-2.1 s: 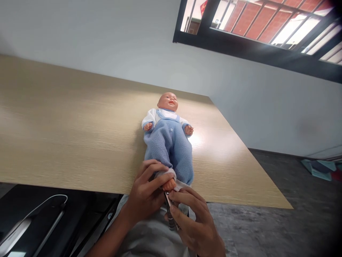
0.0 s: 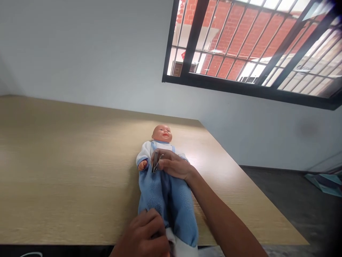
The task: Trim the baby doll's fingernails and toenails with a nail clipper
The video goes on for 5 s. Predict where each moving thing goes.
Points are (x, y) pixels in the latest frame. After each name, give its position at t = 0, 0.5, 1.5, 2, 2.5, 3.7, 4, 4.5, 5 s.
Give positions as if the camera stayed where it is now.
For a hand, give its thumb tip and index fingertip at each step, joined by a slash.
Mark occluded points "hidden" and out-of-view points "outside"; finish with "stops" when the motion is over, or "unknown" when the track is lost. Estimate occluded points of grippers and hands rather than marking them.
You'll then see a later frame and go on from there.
metal nail clipper: (156, 161) (162, 155) (163, 146) (158, 150) (157, 151) (157, 152) (155, 154) (154, 158) (156, 155)
left hand: (174, 242)/(162, 249) (149, 167)/(149, 165) (156, 151)/(157, 153) (154, 153)/(155, 156) (153, 153)/(156, 154) (154, 153)/(155, 155) (152, 155)/(154, 157) stops
right hand: (158, 161)/(155, 160) (167, 154)/(160, 147) (159, 153)/(163, 144) (156, 154)/(155, 149) (156, 157)/(152, 150) (155, 158)/(153, 150) (157, 158)/(152, 152) (157, 160)/(148, 155) (157, 161)/(153, 152)

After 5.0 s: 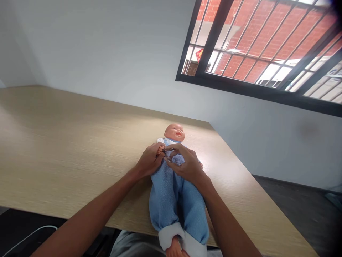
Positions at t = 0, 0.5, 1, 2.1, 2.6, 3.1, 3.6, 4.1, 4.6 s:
metal nail clipper: (168, 152) (166, 155) (166, 157) (165, 158) (166, 158) (165, 161) (166, 161) (163, 156) (205, 142)
left hand: (162, 152)/(166, 153) (162, 152)/(165, 153) (162, 152)/(164, 153) (163, 152)/(166, 153) (162, 153)/(165, 153) (161, 155)/(165, 154) (162, 154)/(165, 153) (162, 154)/(165, 154) (164, 158)/(163, 163)
right hand: (169, 158)/(166, 149) (169, 159)/(163, 155) (169, 159)/(162, 158) (168, 160)/(162, 159) (168, 160)/(163, 156) (168, 160)/(162, 160) (168, 160)/(161, 160) (167, 161)/(162, 155) (203, 144)/(212, 137)

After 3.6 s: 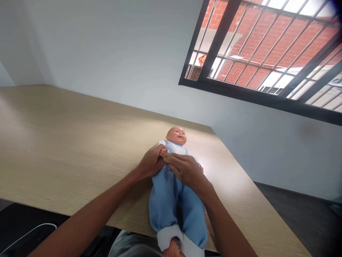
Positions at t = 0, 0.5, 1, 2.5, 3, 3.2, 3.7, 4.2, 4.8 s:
metal nail clipper: (167, 163) (165, 158) (207, 146) (211, 153) (210, 154) (209, 154) (209, 154) (216, 151) (219, 154)
left hand: (164, 156)/(167, 156) (163, 156)/(166, 156) (166, 160)/(164, 165) (203, 164)/(199, 169) (202, 163)/(199, 168) (202, 162)/(199, 167) (202, 162)/(198, 167) (205, 159)/(199, 166) (209, 157)/(203, 163)
right hand: (170, 162)/(163, 162) (169, 163)/(164, 157) (204, 148)/(213, 141) (208, 155)/(212, 144) (204, 158)/(209, 152) (205, 158)/(209, 153) (204, 158)/(208, 151) (218, 149)/(219, 146) (217, 150)/(223, 149)

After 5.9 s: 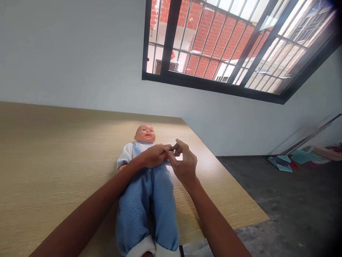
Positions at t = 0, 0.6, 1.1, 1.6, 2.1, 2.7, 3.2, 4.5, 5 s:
metal nail clipper: (174, 148) (185, 146) (173, 152) (174, 150) (174, 149) (179, 146) (172, 151) (186, 149) (177, 151)
right hand: (170, 148)/(174, 140) (180, 146)/(189, 138) (170, 151)/(175, 144) (170, 149)/(174, 142) (170, 147)/(172, 138) (174, 147)/(184, 140) (170, 150)/(172, 145) (177, 147)/(187, 142) (172, 149)/(179, 145)

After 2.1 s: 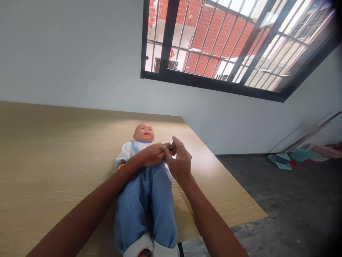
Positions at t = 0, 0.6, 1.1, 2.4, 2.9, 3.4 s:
metal nail clipper: (172, 147) (177, 144) (170, 150) (184, 147) (175, 149) (179, 145)
right hand: (168, 145)/(170, 137) (172, 146)/(182, 138) (168, 149)/(169, 143) (175, 145)/(185, 141) (170, 147)/(177, 143) (173, 145)/(179, 141)

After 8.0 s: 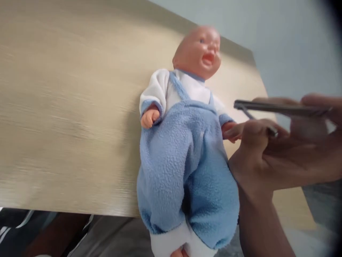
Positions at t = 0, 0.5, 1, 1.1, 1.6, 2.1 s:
baby doll in blue overalls: (188, 136) (188, 136) (187, 144) (191, 145) (196, 150) (184, 159)
metal nail clipper: (275, 111) (237, 111) (229, 119) (230, 117) (235, 120) (213, 143)
right hand: (250, 115)/(316, 90) (219, 122)/(233, 97) (209, 127)/(238, 112) (212, 129)/(235, 109) (216, 129)/(234, 111) (201, 143)/(221, 126)

